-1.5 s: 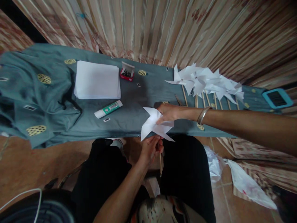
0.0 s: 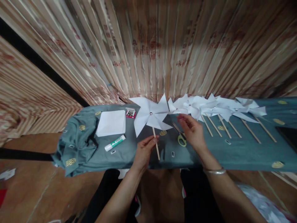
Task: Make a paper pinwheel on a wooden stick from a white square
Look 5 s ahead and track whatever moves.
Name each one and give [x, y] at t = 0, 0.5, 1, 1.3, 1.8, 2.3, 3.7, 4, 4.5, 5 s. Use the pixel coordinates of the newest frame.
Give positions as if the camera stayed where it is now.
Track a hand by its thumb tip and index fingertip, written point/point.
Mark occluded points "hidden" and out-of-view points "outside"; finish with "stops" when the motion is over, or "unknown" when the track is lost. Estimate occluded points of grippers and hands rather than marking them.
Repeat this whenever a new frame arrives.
white paper pinwheel on a wooden stick: [151, 116] [169, 119] [165, 117] [161, 116] [166, 119] [164, 118] [166, 114] [165, 113] [161, 112] [170, 116]
left hand: [160, 139]/[158, 137] [167, 142]/[165, 139] [165, 139]/[164, 137] [162, 137]/[160, 134] [162, 140]/[161, 137] [162, 139]/[160, 137] [161, 142]/[160, 140] [161, 142]/[161, 140] [159, 141]/[158, 139] [163, 145]/[162, 144]
right hand: [180, 119]/[178, 114] [187, 124]/[180, 109] [182, 127]/[175, 119] [175, 131]/[166, 125] [189, 122]/[187, 107] [181, 127]/[172, 119] [186, 122]/[184, 108] [182, 126]/[175, 117] [173, 130]/[165, 127] [187, 123]/[182, 112]

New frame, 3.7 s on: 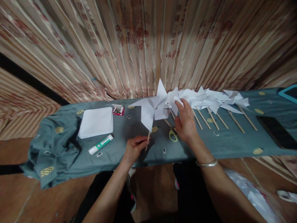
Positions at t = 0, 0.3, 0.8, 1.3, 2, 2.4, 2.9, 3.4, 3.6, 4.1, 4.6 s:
white paper pinwheel on a wooden stick: [155, 110] [155, 109] [151, 108] [160, 112] [159, 112] [161, 113] [158, 112] [157, 112] [153, 110] [155, 111] [160, 113]
right hand: [177, 117]/[174, 103] [173, 122]/[165, 112] [164, 127]/[155, 125] [177, 119]/[172, 108] [175, 112]/[176, 107] [178, 111]/[180, 107] [167, 118]/[170, 114] [162, 120]/[164, 117] [160, 121]/[159, 123] [160, 120]/[160, 118] [161, 121]/[161, 123]

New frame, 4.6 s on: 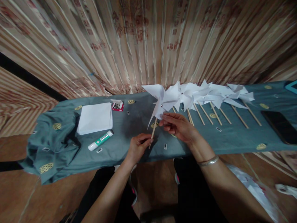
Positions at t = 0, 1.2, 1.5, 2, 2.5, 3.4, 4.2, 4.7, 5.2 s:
white paper pinwheel on a wooden stick: [161, 108] [165, 110] [165, 111] [162, 111] [155, 120] stops
left hand: [154, 140]/[155, 138] [156, 141]/[158, 139] [157, 141]/[159, 139] [159, 144]/[160, 143] [153, 141]/[155, 138] [151, 127]/[151, 120] [150, 128]/[152, 121] [151, 129]/[152, 120] [152, 130]/[150, 120]
right hand: [162, 116]/[162, 118] [161, 117]/[165, 120] [163, 116]/[166, 120] [160, 118]/[163, 122] [157, 124]/[157, 125] stops

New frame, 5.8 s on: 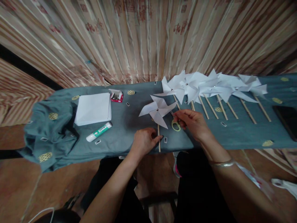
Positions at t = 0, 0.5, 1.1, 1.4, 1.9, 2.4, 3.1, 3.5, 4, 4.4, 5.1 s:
white paper pinwheel on a wooden stick: [157, 112] [170, 114] [165, 108] [152, 104] [139, 100] [137, 98] [144, 99] [138, 99] [144, 100] [141, 100] [140, 98]
left hand: [161, 137]/[156, 139] [158, 137]/[158, 140] [145, 134]/[146, 135] [139, 132]/[139, 133] [140, 132]/[138, 133] [142, 132]/[139, 132] [146, 134]/[143, 133] [145, 134]/[142, 133] [147, 134]/[144, 133] [146, 133]/[142, 135] [149, 131]/[144, 130]
right hand: [174, 113]/[175, 117] [188, 102]/[186, 104] [192, 96]/[190, 98] [193, 90]/[178, 97] [169, 101]/[169, 101] [147, 124]/[147, 126] [159, 108]/[163, 109] [158, 108]/[156, 110] [158, 109]/[159, 107] [155, 113]/[156, 118] [150, 120]/[149, 122]

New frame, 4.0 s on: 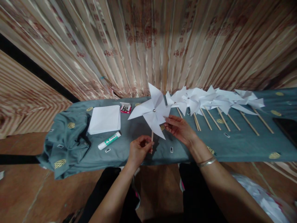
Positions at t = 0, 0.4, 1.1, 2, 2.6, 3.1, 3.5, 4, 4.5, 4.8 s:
white paper pinwheel on a wooden stick: [154, 112] [152, 112] [151, 110] [171, 94] [170, 100] [169, 102] stops
left hand: [156, 142]/[152, 142] [154, 141]/[150, 143] [157, 139]/[152, 139] [162, 131]/[158, 129] [161, 133]/[158, 131] [162, 134]/[159, 132] [162, 134]/[159, 132] [162, 135]/[159, 133] [163, 138]/[161, 136] [163, 138]/[162, 136]
right hand: [165, 120]/[165, 118] [163, 123]/[163, 128] [158, 129]/[157, 131] [169, 119]/[174, 126] [174, 120]/[178, 129] [175, 123]/[180, 131] [175, 123]/[179, 130] [177, 124]/[180, 130] [181, 132]/[182, 133] [184, 138]/[185, 138]

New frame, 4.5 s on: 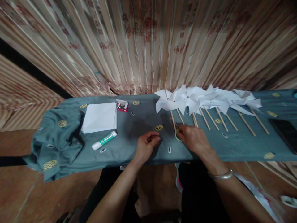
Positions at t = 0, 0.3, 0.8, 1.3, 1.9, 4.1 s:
scissors with light green handles: [179, 134] [181, 138] [185, 149] [185, 152] [157, 160] [150, 134]
black smartphone: [285, 134] [285, 134] [285, 134] [285, 134] [285, 134] [273, 150]
left hand: [161, 138]/[159, 136] [161, 138]/[160, 136] [157, 141]/[155, 138] [153, 145]/[152, 142] [141, 148]/[142, 145] [147, 136]/[147, 130]
right hand: [179, 132]/[180, 133] [182, 138]/[183, 138] [186, 147]/[188, 148] [188, 149]/[189, 145] [166, 153]/[169, 154] [275, 151]/[275, 159]

